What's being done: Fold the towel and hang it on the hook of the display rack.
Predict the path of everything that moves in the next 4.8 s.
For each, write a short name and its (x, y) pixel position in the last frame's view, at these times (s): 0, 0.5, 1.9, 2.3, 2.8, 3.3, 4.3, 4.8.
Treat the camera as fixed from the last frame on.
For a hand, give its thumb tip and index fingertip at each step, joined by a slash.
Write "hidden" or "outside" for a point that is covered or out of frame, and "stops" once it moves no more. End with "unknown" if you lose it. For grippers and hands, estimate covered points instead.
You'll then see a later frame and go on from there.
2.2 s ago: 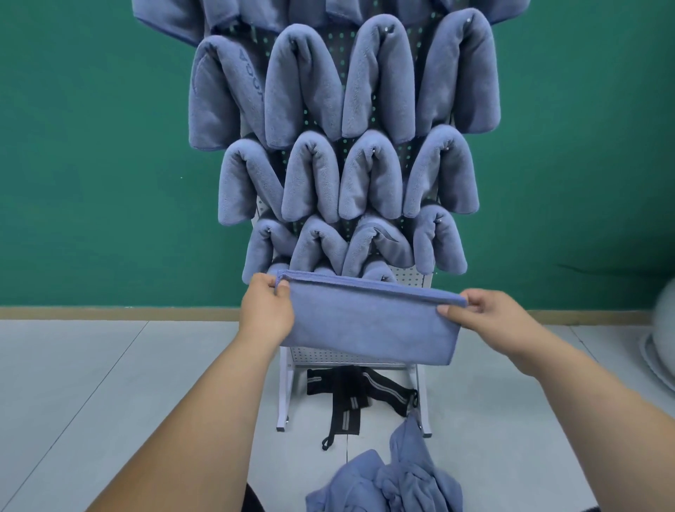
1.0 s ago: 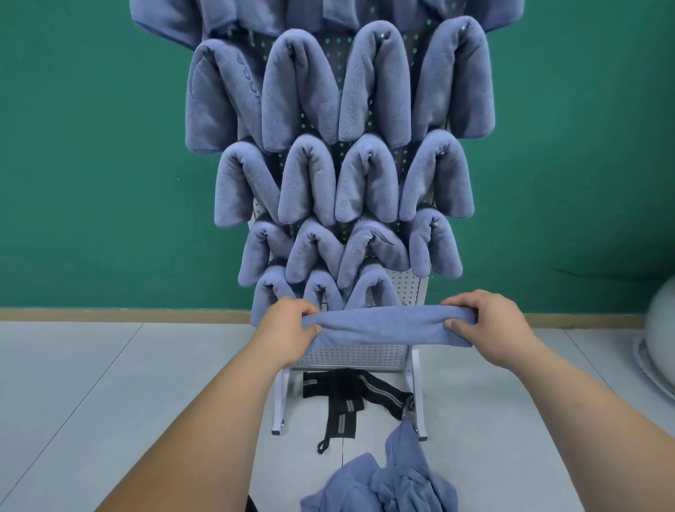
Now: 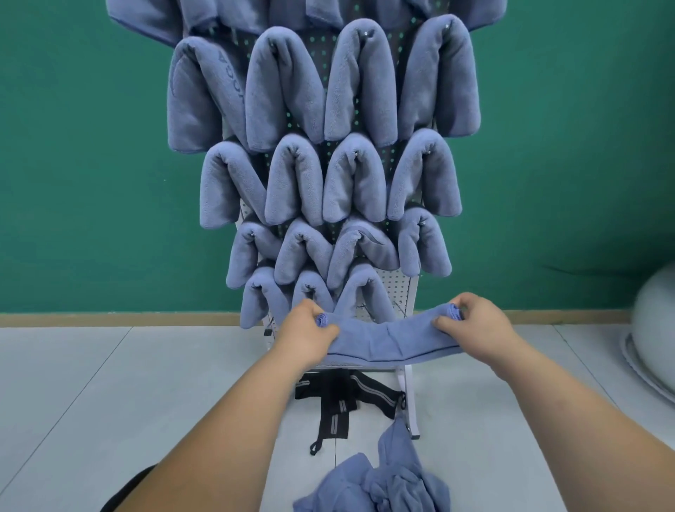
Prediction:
blue towel: (387, 340) (407, 318) (423, 273) (419, 272) (415, 277) (416, 286) stops
blue towel: (337, 489) (337, 489) (337, 489) (337, 489) (337, 489) (337, 489) (337, 489) outside
left hand: (330, 326)/(323, 323) (395, 332)/(397, 312) (409, 289)/(402, 249) (406, 286)/(400, 273) (401, 286)/(401, 284) (413, 340)/(406, 314) (322, 494)/(318, 455) outside
right hand: (437, 319)/(449, 319) (415, 335)/(420, 307) (442, 276)/(435, 270) (436, 276)/(433, 275) (428, 280)/(425, 285) (428, 323)/(444, 292) (382, 486)/(379, 453) outside/(354, 500)

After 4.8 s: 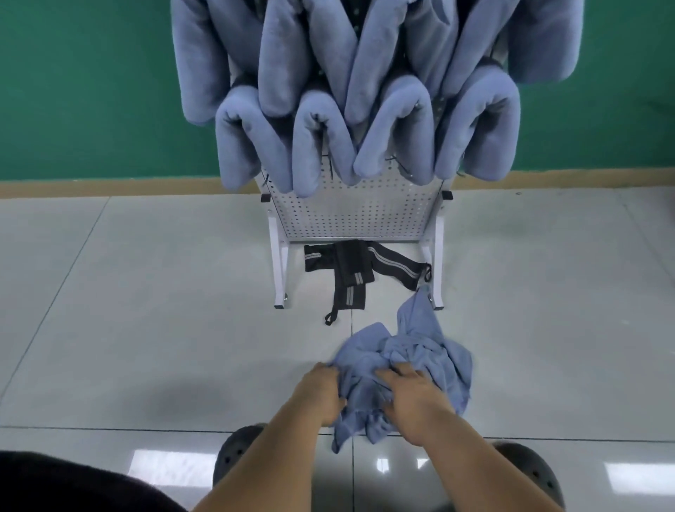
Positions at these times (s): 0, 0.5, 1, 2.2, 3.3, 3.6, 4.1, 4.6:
blue towel: (363, 385) (356, 380) (350, 341) (348, 287) (370, 239) (389, 260) (347, 235) (349, 214)
left hand: (341, 400)/(339, 386) (327, 343)/(339, 332) (319, 259)/(323, 257) (333, 201)/(323, 197) (251, 173)/(248, 170) (362, 188)/(360, 183) (237, 151)/(239, 159) (186, 153)/(199, 163)
right hand: (383, 399)/(374, 367) (370, 348)/(359, 317) (358, 288)/(377, 280) (381, 195)/(383, 201) (422, 189)/(432, 199) (359, 186)/(368, 194) (419, 176)/(430, 183) (477, 139)/(474, 141)

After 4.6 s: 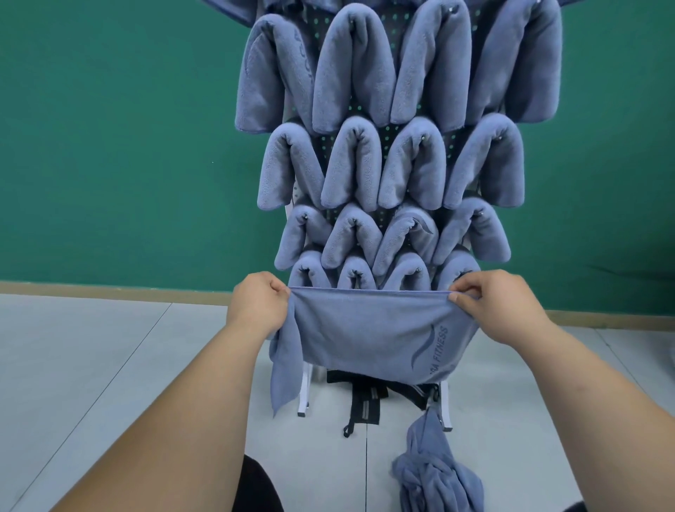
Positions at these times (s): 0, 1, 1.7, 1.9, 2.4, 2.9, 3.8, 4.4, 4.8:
blue towel: (369, 334) (373, 371) (393, 370) (384, 372) (385, 358) (371, 324) (388, 354) (390, 318) (388, 351)
left hand: (278, 289)/(285, 296) (372, 309)/(373, 296) (396, 311)/(393, 296) (382, 306)/(385, 295) (344, 288)/(344, 289) (309, 281)/(306, 280) (291, 294)/(290, 297) (301, 258)/(306, 271) (346, 279)/(343, 288)
right hand: (452, 295)/(451, 296) (398, 314)/(391, 308) (397, 310)/(396, 294) (397, 318)/(402, 319) (418, 325)/(424, 319) (456, 299)/(464, 300) (449, 304)/(458, 306) (486, 255)/(480, 258) (432, 275)/(437, 282)

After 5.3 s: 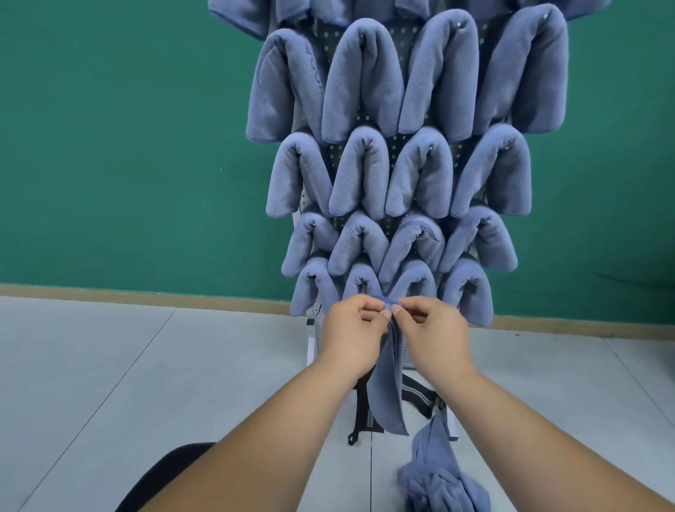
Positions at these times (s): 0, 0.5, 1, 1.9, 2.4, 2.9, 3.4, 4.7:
blue towel: (388, 369) (398, 360) (421, 343) (407, 374) (373, 357) (382, 340) (385, 309) (392, 297)
left hand: (387, 311)/(387, 311) (367, 319)/(377, 307) (385, 328)/(377, 306) (381, 327)/(380, 304) (363, 283)/(370, 279) (312, 270)/(319, 270) (291, 273)/(296, 277) (314, 279)/(311, 289)
right hand: (395, 307)/(392, 304) (404, 311)/(404, 307) (430, 286)/(427, 285) (393, 322)/(405, 321) (387, 378)/(403, 365) (433, 371)/(456, 351) (460, 283)/(457, 291) (462, 290)/(462, 292)

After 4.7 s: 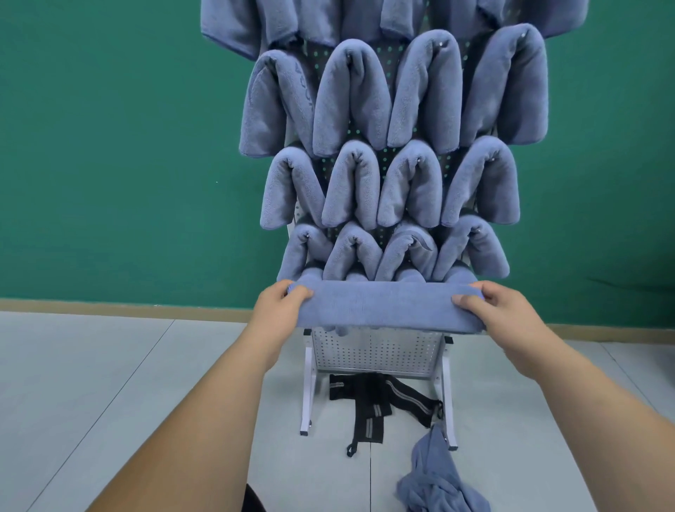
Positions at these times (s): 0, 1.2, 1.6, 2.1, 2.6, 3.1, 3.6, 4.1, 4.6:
blue towel: (386, 306) (355, 362) (330, 365) (310, 333) (314, 332) (318, 333) (309, 328) stops
left hand: (308, 290)/(305, 300) (341, 353)/(341, 354) (319, 374)/(318, 359) (298, 336)/(295, 330) (299, 330)/(303, 326) (308, 342)/(311, 334) (333, 414)/(334, 390) (386, 490)/(383, 460) (402, 500)/(397, 471)
right hand: (454, 298)/(454, 301) (365, 349)/(367, 360) (329, 366)/(339, 355) (317, 334)/(313, 324) (321, 329)/(319, 324) (321, 345)/(327, 335) (360, 429)/(360, 399) outside/(442, 493) (456, 499)/(452, 507)

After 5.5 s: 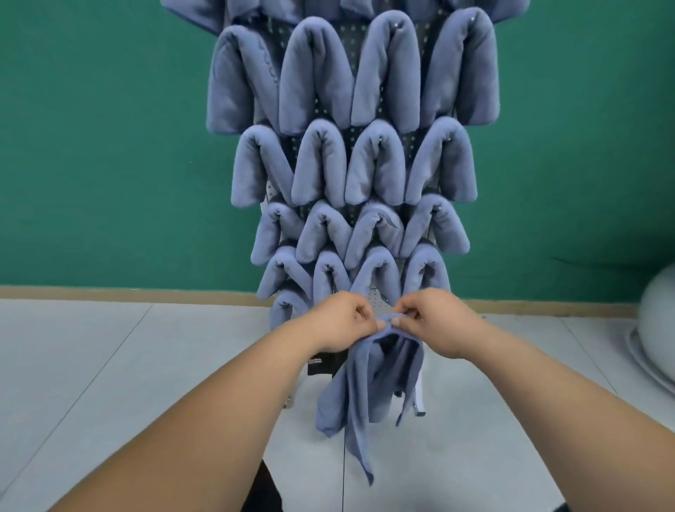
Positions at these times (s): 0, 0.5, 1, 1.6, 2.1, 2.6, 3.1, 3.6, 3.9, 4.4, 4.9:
blue towel: (369, 385) (376, 368) (361, 352) (366, 342) (363, 366) (387, 340) (358, 361) (355, 343) (355, 328) (339, 326) (370, 355)
left hand: (385, 322)/(369, 325) (331, 322)/(335, 318) (348, 321)/(344, 308) (331, 302)/(334, 305) (353, 321)/(344, 308) (322, 304)/(324, 307) (335, 291)/(334, 279) (344, 291)/(338, 304) (319, 267)/(320, 281) (301, 278)/(299, 278) (335, 296)/(336, 280)
right hand: (393, 320)/(397, 323) (413, 293)/(402, 301) (370, 305)/(378, 306) (378, 310)/(397, 308) (356, 312)/(367, 315) (394, 291)/(409, 304) (385, 310)/(375, 291) (379, 306)/(376, 292) (411, 298)/(403, 295) (411, 281)/(402, 281) (378, 299)/(376, 297)

